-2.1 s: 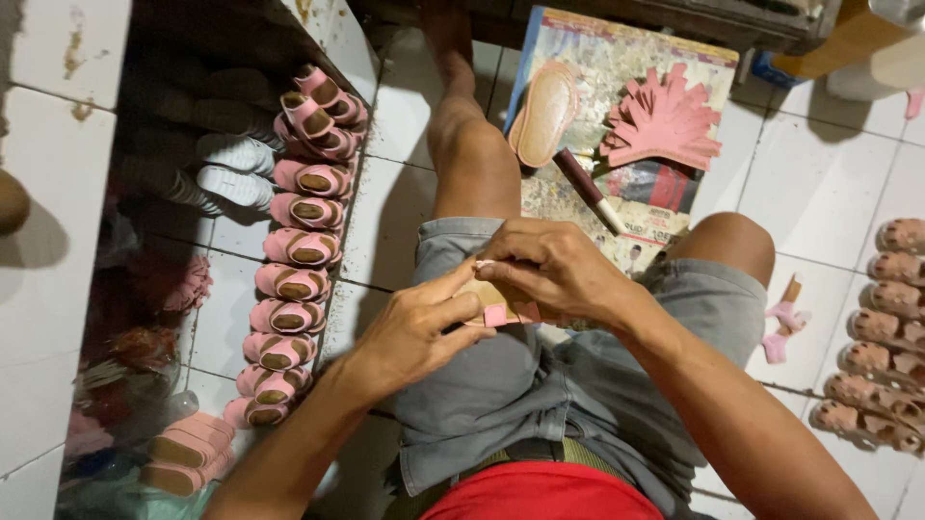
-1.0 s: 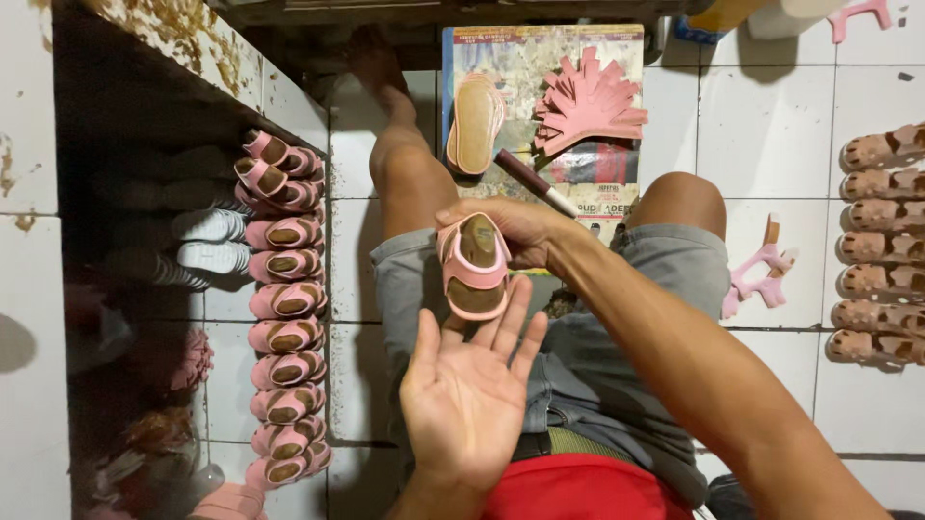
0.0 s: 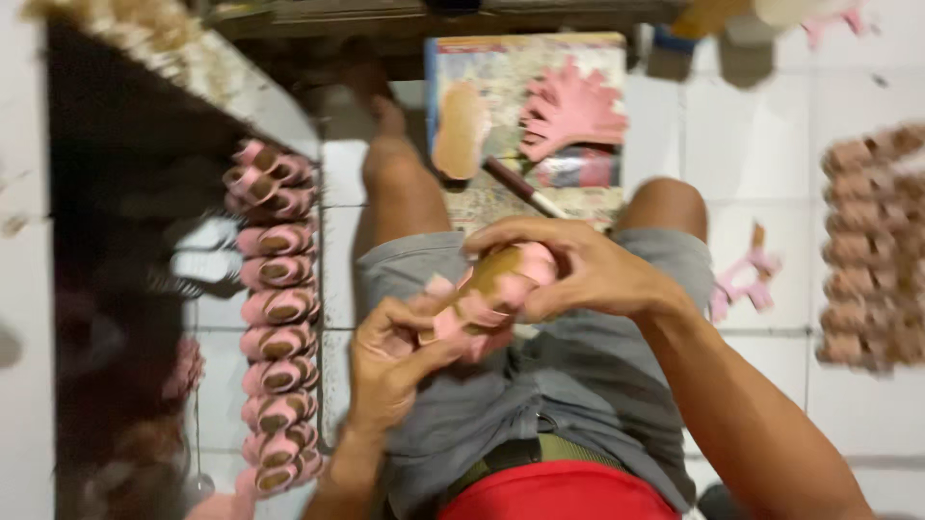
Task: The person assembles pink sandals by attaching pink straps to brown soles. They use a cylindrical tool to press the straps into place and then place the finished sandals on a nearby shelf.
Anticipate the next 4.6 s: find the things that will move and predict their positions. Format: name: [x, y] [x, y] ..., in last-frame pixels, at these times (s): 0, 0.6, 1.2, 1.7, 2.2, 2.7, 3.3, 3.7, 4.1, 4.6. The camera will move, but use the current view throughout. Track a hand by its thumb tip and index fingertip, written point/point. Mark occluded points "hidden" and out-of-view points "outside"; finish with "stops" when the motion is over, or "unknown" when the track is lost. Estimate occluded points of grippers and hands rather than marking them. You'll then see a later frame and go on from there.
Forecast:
pink strapped sandal on a last: [491, 296] [447, 296] [442, 305] [444, 307] [490, 242] [463, 261] [524, 350] [516, 367] [521, 388] [478, 370]
left hand: [454, 340]/[437, 324] [435, 322]/[418, 314] [440, 327]/[429, 311] [443, 327]/[431, 294] [492, 323]/[415, 251] [463, 309]/[436, 242] [479, 329]/[508, 324] [485, 335]/[508, 334] [517, 359]/[513, 359] [446, 358]/[483, 307]
right hand: [506, 330]/[461, 248] [438, 280]/[430, 263] [480, 323]/[450, 306] [441, 313]/[420, 269] [515, 281]/[491, 228] [488, 296]/[483, 234] [556, 303]/[519, 295] [533, 334]/[507, 318] [540, 362]/[519, 348] [513, 210]/[519, 169]

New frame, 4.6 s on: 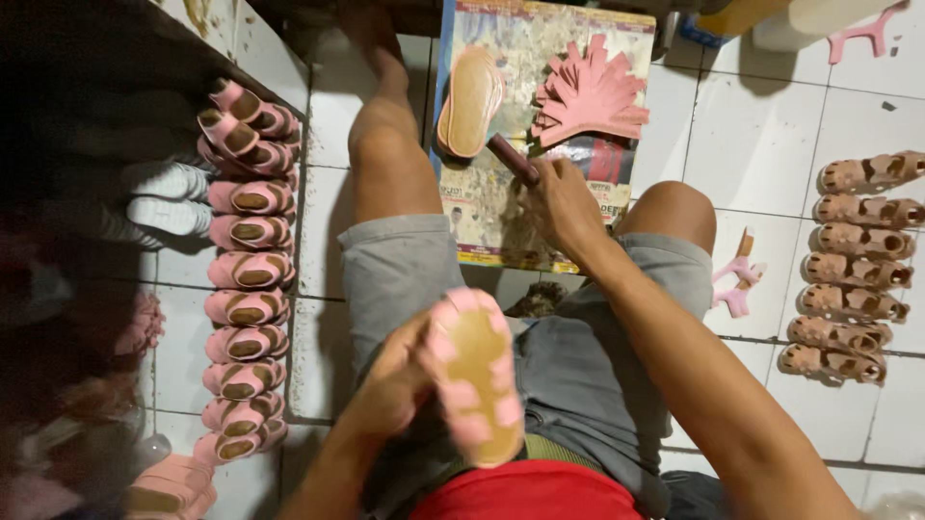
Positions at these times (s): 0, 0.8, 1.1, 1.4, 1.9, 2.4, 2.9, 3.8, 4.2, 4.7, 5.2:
pink strapped sandal on a last: [474, 376] [418, 225] [418, 221] [426, 220] [418, 224] [407, 232] [399, 234] [415, 239] [405, 241] [408, 249] [420, 248]
maroon cylindrical pressing tool: [520, 166] [459, 260] [435, 267] [419, 277] [423, 253] [421, 264] [439, 272] [427, 233] [419, 235] [483, 215] [470, 233]
left hand: [442, 363]/[483, 305] [410, 182]/[418, 163] [408, 179]/[423, 167] [417, 181]/[429, 168] [412, 182]/[422, 167] [374, 188]/[407, 198] [367, 192]/[399, 199] [403, 200]/[409, 173] [375, 194]/[406, 207] [433, 271]/[415, 185] [445, 269]/[442, 199]
right hand: [518, 198]/[530, 154] [484, 270]/[464, 239] [471, 280]/[452, 250] [465, 283]/[448, 253] [462, 276]/[446, 245] [446, 279]/[433, 248] [460, 288]/[448, 256] [464, 250]/[451, 217] [445, 250]/[432, 219] [495, 232]/[485, 198] [492, 248]/[479, 214]

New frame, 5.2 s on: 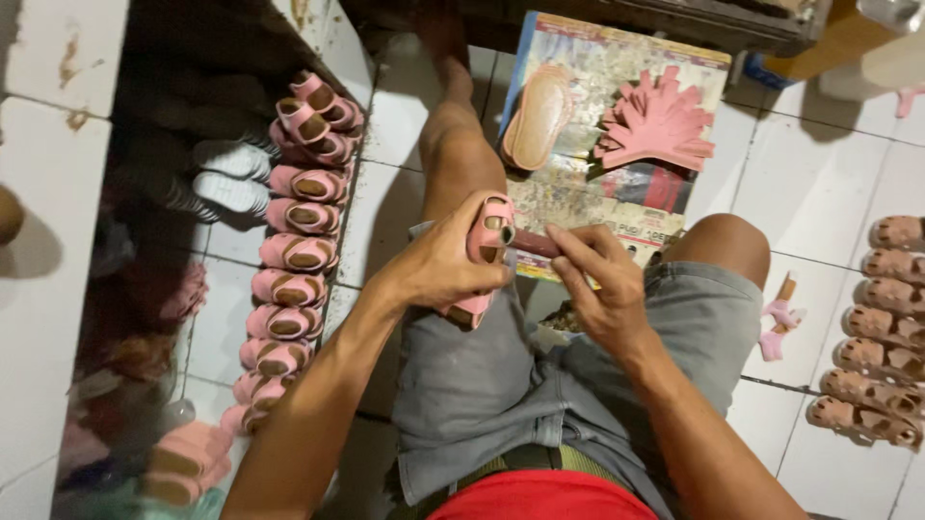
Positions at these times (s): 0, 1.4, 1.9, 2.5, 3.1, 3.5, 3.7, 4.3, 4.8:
pink strapped sandal on a last: [484, 253] [479, 224] [482, 215] [462, 227] [482, 228] [482, 246] [483, 255] [490, 244] [486, 241]
maroon cylindrical pressing tool: [538, 244] [556, 218] [505, 241] [508, 234] [517, 247] [513, 261] [532, 251] [529, 238] [505, 243]
left hand: [507, 276]/[510, 208] [492, 271]/[498, 181] [490, 265]/[498, 183] [477, 261]/[482, 184] [493, 273]/[496, 187] [493, 281]/[501, 207] [492, 278]/[502, 210] [508, 276]/[505, 197] [502, 273]/[500, 199]
right hand: [553, 261]/[547, 227] [569, 247]/[569, 213] [538, 257]/[536, 225] [523, 242]/[517, 212] [533, 262]/[531, 233] [543, 270]/[539, 240] [547, 263]/[539, 229] [544, 266]/[546, 232] [523, 265]/[521, 236]

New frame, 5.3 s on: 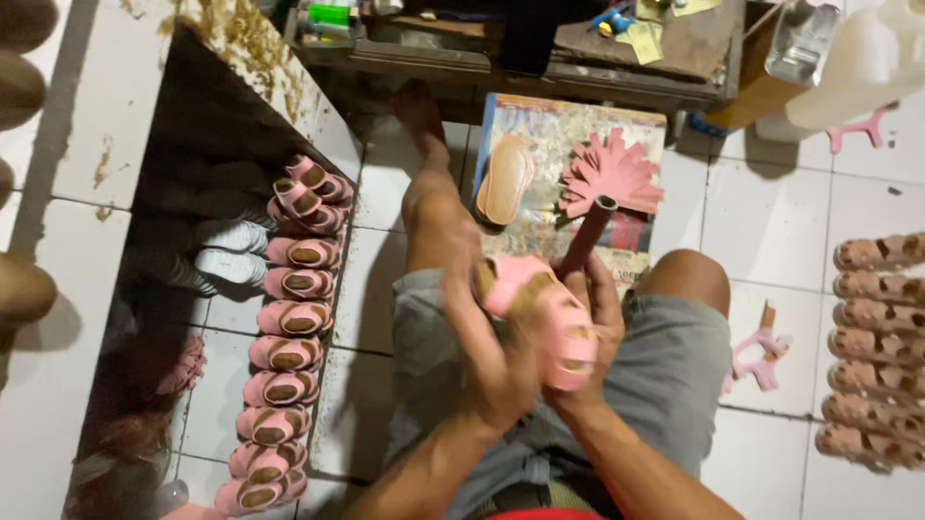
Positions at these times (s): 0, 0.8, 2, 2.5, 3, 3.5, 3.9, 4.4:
pink strapped sandal on a last: [538, 315] [479, 312] [440, 307] [432, 281] [441, 285] stops
maroon cylindrical pressing tool: [585, 240] [555, 328] [548, 335] [454, 322] [488, 319] [497, 301] [467, 270] [519, 274]
left hand: [569, 310]/[498, 241] [470, 271]/[481, 270] [423, 267]/[445, 256] [427, 254]/[403, 233] [436, 252]/[416, 227] [423, 251]/[423, 230] [430, 253]/[418, 225] [437, 256]/[421, 229]
right hand: [569, 282]/[572, 251] [568, 347]/[558, 319] [560, 347]/[550, 318] [485, 335]/[471, 306] [504, 322]/[490, 297] [510, 307]/[500, 282] [490, 284]/[477, 251] [536, 290]/[524, 260]

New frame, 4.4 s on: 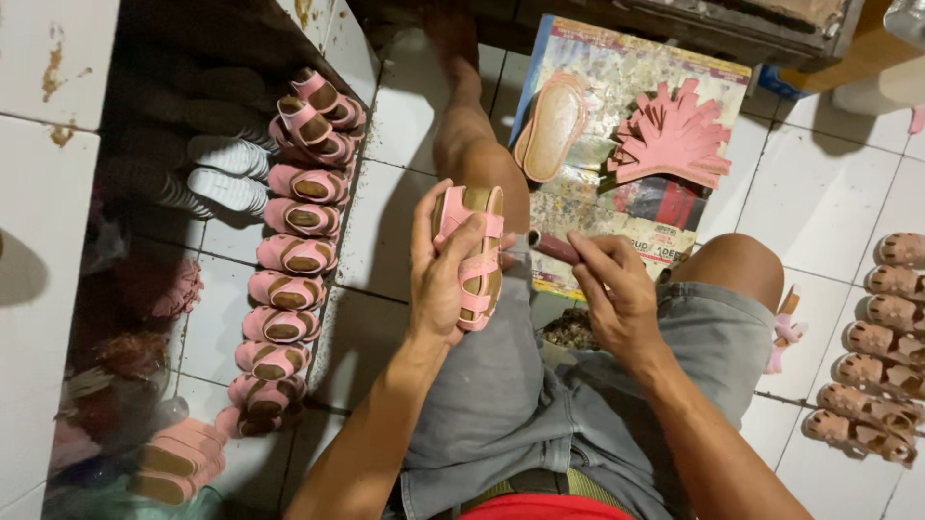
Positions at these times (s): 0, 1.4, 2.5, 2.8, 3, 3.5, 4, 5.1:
pink strapped sandal on a last: [473, 256] [468, 264] [498, 290] [537, 293] [548, 304] [573, 328] [427, 317] [276, 171]
maroon cylindrical pressing tool: [558, 248] [510, 238] [575, 246] [687, 338] [635, 429] [627, 462] [588, 255] [579, 238]
left hand: [471, 221]/[452, 183] [468, 226]/[454, 192] [515, 272]/[515, 217] [440, 238]/[518, 209] [426, 234]/[575, 232] [496, 239]/[575, 273] [405, 330]/[392, 264] [220, 95]/[249, 103]
right hand: [574, 267]/[568, 234] [533, 255]/[526, 222] [564, 265]/[548, 260] [591, 334]/[589, 289] [574, 338]/[605, 296] [582, 355]/[617, 325] [562, 258]/[574, 219] [604, 260]/[614, 230]

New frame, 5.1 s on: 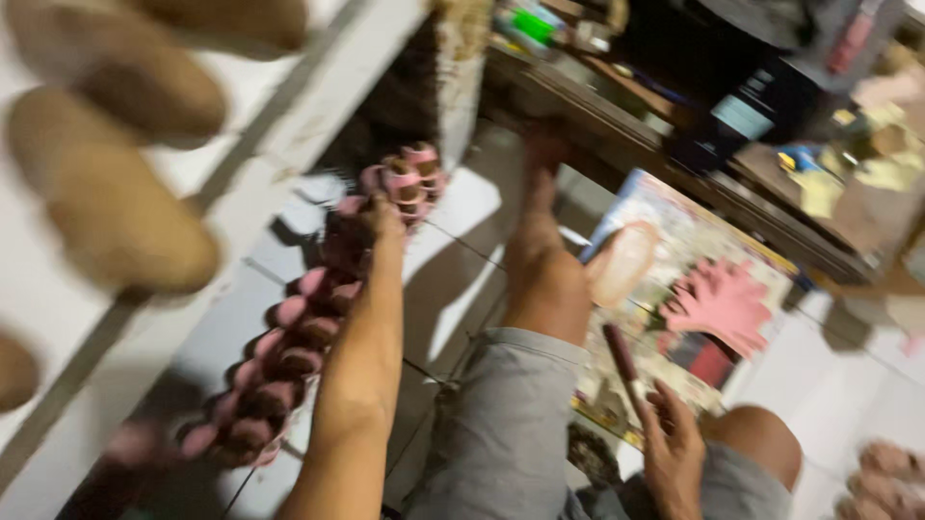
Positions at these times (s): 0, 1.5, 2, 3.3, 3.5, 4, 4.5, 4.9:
pink strapped sandal on a last: [364, 217] hidden hidden [394, 229] stops
maroon cylindrical pressing tool: [627, 370] hidden [614, 491] [725, 437] [739, 430] [774, 414] stops
wooden shoe last: [12, 371] [12, 371] [402, 439] outside [750, 439] [765, 410] [897, 385] [842, 355]
pink-edged brown insole: hidden hidden [367, 322] [730, 398] [677, 344] [668, 350] [794, 330] [748, 296]
pink fan-shaped strap piece: hidden hidden hidden hidden hidden [757, 303] [786, 304] outside
left hand: [355, 145]/[370, 156] [504, 349]/[500, 318] [429, 411]/[384, 326] outside/[732, 399] [688, 448]/[644, 336] [707, 442]/[677, 336] [827, 418]/[830, 316] [802, 353]/[748, 276]
right hand: [640, 396]/[655, 370] outside [464, 415]/[479, 360] [676, 514]/[737, 487] [684, 440]/[716, 400] [754, 306]/[751, 295] [801, 307]/[778, 294] outside

